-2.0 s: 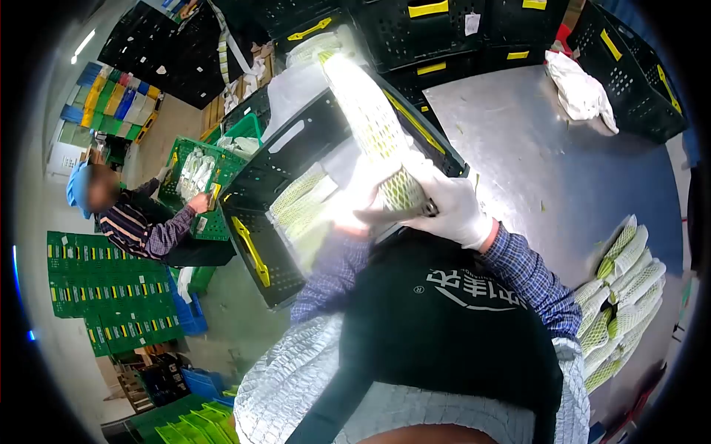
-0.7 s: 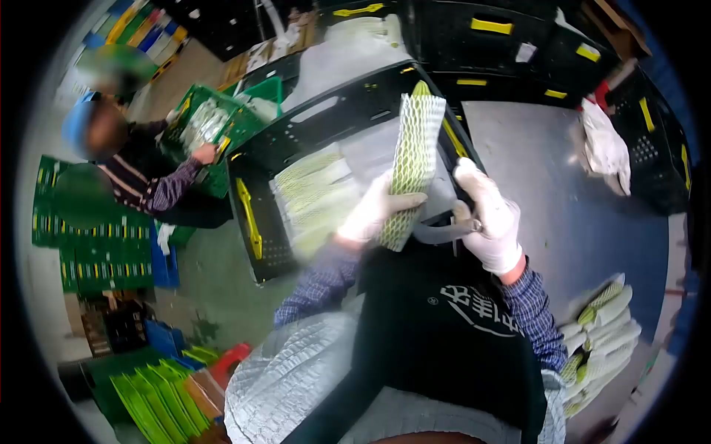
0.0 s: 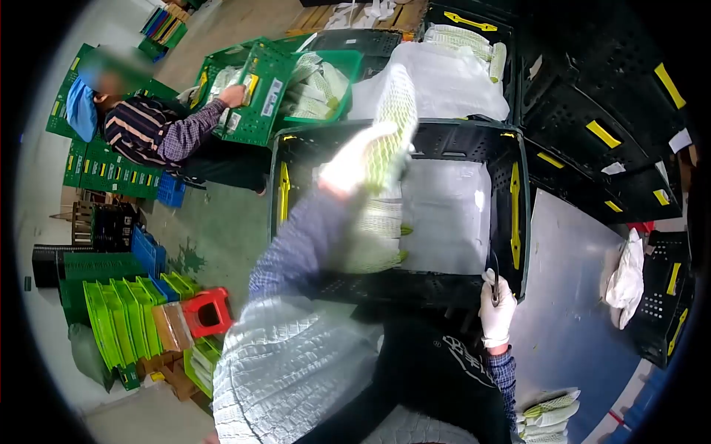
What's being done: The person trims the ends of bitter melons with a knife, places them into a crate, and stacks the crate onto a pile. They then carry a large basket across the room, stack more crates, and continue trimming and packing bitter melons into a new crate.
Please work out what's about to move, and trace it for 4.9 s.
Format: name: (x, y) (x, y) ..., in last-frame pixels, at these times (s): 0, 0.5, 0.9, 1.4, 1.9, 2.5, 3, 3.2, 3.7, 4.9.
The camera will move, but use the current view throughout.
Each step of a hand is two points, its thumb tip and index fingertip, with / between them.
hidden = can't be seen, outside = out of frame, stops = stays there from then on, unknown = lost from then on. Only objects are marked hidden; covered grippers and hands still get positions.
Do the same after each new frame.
curved knife: (494, 283) (503, 280) hidden hidden hidden hidden (511, 267) (519, 286) (451, 349) (542, 310)
bitter melon in foam net: (363, 176) (363, 176) (351, 173) (350, 180) (353, 182) (368, 178) (481, 264) (498, 286) (477, 282) (407, 213)
left hand: (389, 128)/(408, 132) (378, 154)/(375, 150) (362, 177)/(359, 160) (360, 179)/(358, 170) (359, 189)/(360, 173) (365, 199)/(369, 175) (456, 280)/(467, 234) (474, 295)/(488, 258) (479, 296)/(502, 265) (415, 213)/(426, 189)
right hand: (487, 285)/(490, 274) (488, 285)/(490, 275) (490, 295)/(489, 287) (490, 285)/(490, 277) (494, 291)/(494, 283) (491, 297)/(492, 283) (518, 274)/(536, 256) (537, 285)/(562, 274) (475, 338)/(484, 328) (520, 310)/(531, 292)

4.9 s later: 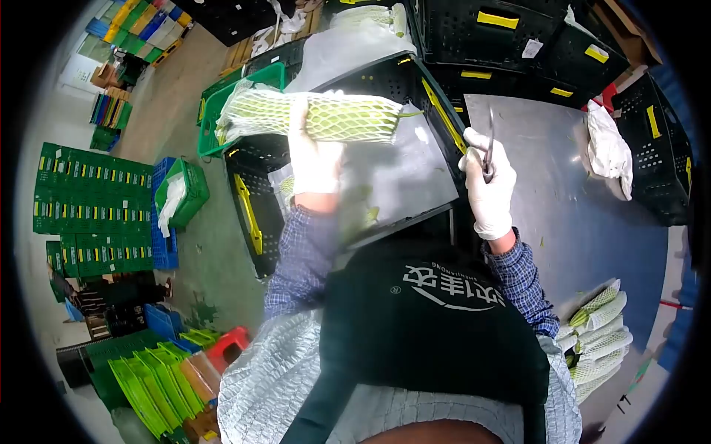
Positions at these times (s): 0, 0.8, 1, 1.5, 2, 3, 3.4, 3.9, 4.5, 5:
curved knife: (490, 150) (490, 102) (428, 148) (507, 151) (557, 183) (622, 362) (602, 421) (624, 364) (634, 246) (554, 194)
bitter melon in foam net: (317, 117) (363, 158) (378, 143) (437, 122) (510, 164) (612, 342) (597, 411) hidden hidden hidden
left hand: (315, 107)/(322, 93) (381, 171)/(371, 147) (387, 170)/(370, 134) (421, 134)/(425, 104) (495, 147)/(496, 137) (456, 196)/(454, 181) (462, 210)/(466, 195) (457, 202)/(459, 195) (449, 185)/(441, 167) (376, 196)/(376, 184)
right hand: (467, 160)/(467, 139) (475, 138)/(477, 120) (424, 188)/(426, 142) (492, 175)/(461, 159) (524, 207)/(504, 173) (608, 354)/(607, 346) (596, 411)/(594, 410) (579, 401)/(585, 399) (613, 266)/(618, 253) (448, 178)/(446, 178)

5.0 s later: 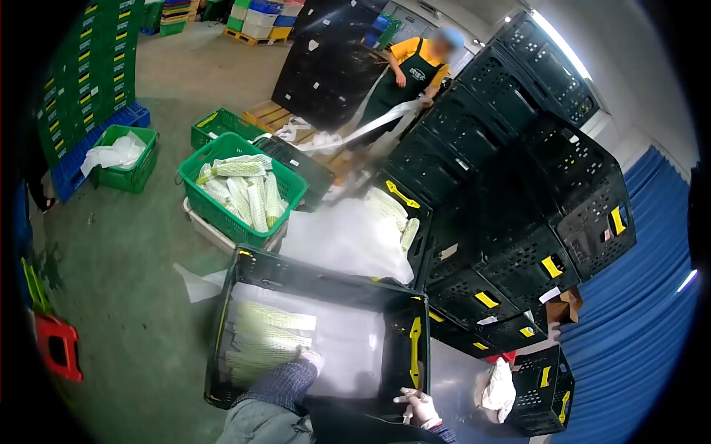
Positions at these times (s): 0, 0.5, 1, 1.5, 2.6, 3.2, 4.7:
curved knife: (467, 419) (415, 378) (422, 379) (421, 375) (423, 389) (424, 390) (426, 401)
left hand: (313, 366)/(316, 355) (312, 360)/(314, 353) (312, 364)/(311, 355) (300, 357)/(299, 346) (282, 347)/(282, 338) (276, 359)/(281, 341) (275, 338)/(279, 308)

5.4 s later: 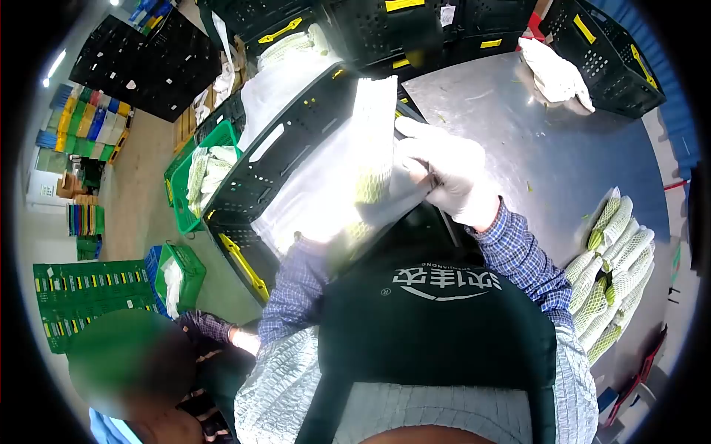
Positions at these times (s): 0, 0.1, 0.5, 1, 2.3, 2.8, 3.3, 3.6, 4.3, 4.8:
curved knife: (400, 201) (439, 174) (437, 205) (417, 219) (397, 234) (488, 138) (448, 134) (442, 144) (427, 163) (385, 240)
bitter melon in foam net: (370, 161) (385, 164) (411, 161) (399, 166) (449, 163) (286, 163) hidden hidden hidden hidden
bitter melon in foam net: (314, 220) (314, 220) (314, 220) (314, 220) (314, 220) (314, 220) (314, 220) (314, 218) (300, 222) (374, 159)
left hand: (379, 194)/(372, 157) (387, 201)/(388, 161) (431, 201)/(423, 161) (402, 189)/(411, 169) (439, 228)/(452, 211) (295, 169)/(303, 158) (270, 180)/(264, 171) (316, 224)/(306, 211) (305, 214)/(301, 195) (389, 186)/(397, 153)
right hand: (419, 155)/(409, 131) (427, 151)/(422, 121) (448, 156)/(450, 124) (444, 193)/(435, 168) (443, 226)/(445, 211) (462, 167)/(456, 133) (423, 162)/(417, 150) (420, 168)/(415, 158) (411, 181)/(408, 161) (406, 189)/(396, 167)

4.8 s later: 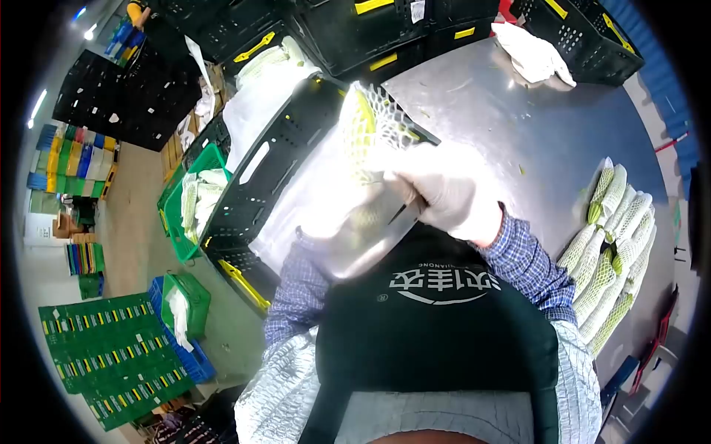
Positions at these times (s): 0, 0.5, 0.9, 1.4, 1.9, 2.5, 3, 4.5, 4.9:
curved knife: (383, 241) (394, 208) (364, 277) (376, 343) (436, 81) (396, 116) (393, 175) (337, 278) (376, 283)
bitter melon in foam net: (362, 161) (358, 189) (361, 181) (303, 235) (295, 234) hidden hidden hidden hidden
bitter melon in foam net: (315, 238) (315, 238) (315, 238) (315, 238) (315, 238) (315, 238) (317, 243) (334, 187) (368, 202)
left hand: (380, 186)/(385, 153) (362, 195)/(377, 152) (389, 187)/(365, 141) (316, 216)/(338, 232) (293, 221)/(314, 202) (221, 193)/(225, 191) (328, 245)/(319, 235) (365, 221)/(366, 171) (394, 227)/(395, 175)
right hand: (397, 186)/(385, 165) (415, 203)/(393, 143) (391, 240)/(358, 226) (375, 292)/(346, 294) (382, 128)/(363, 109) (381, 148)/(371, 143) (402, 185)/(395, 172) (379, 239)/(332, 230) (410, 255)/(359, 241)

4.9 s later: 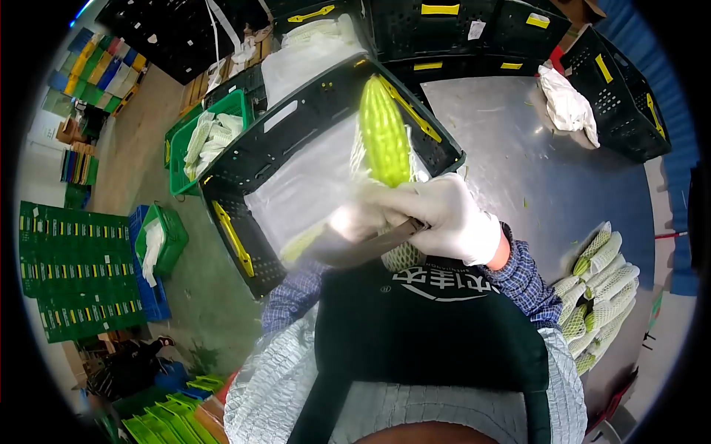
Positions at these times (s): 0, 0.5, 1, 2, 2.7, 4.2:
curved knife: (372, 245) (408, 217) (429, 211) (509, 142) (525, 157) hidden
bitter melon in foam net: (389, 166) (487, 133) (500, 140) (511, 112) (516, 134) (584, 351)
left hand: (407, 195)/(420, 152) (440, 161)/(420, 118) (429, 142)/(428, 110) (372, 83)/(333, 52) (461, 181)/(440, 109) (454, 117)/(457, 116)
right hand: (411, 230)/(370, 199) (446, 192)/(436, 190) (464, 195)/(458, 182) (478, 189)/(452, 168) (510, 176)/(516, 139) (579, 350)/(599, 352)

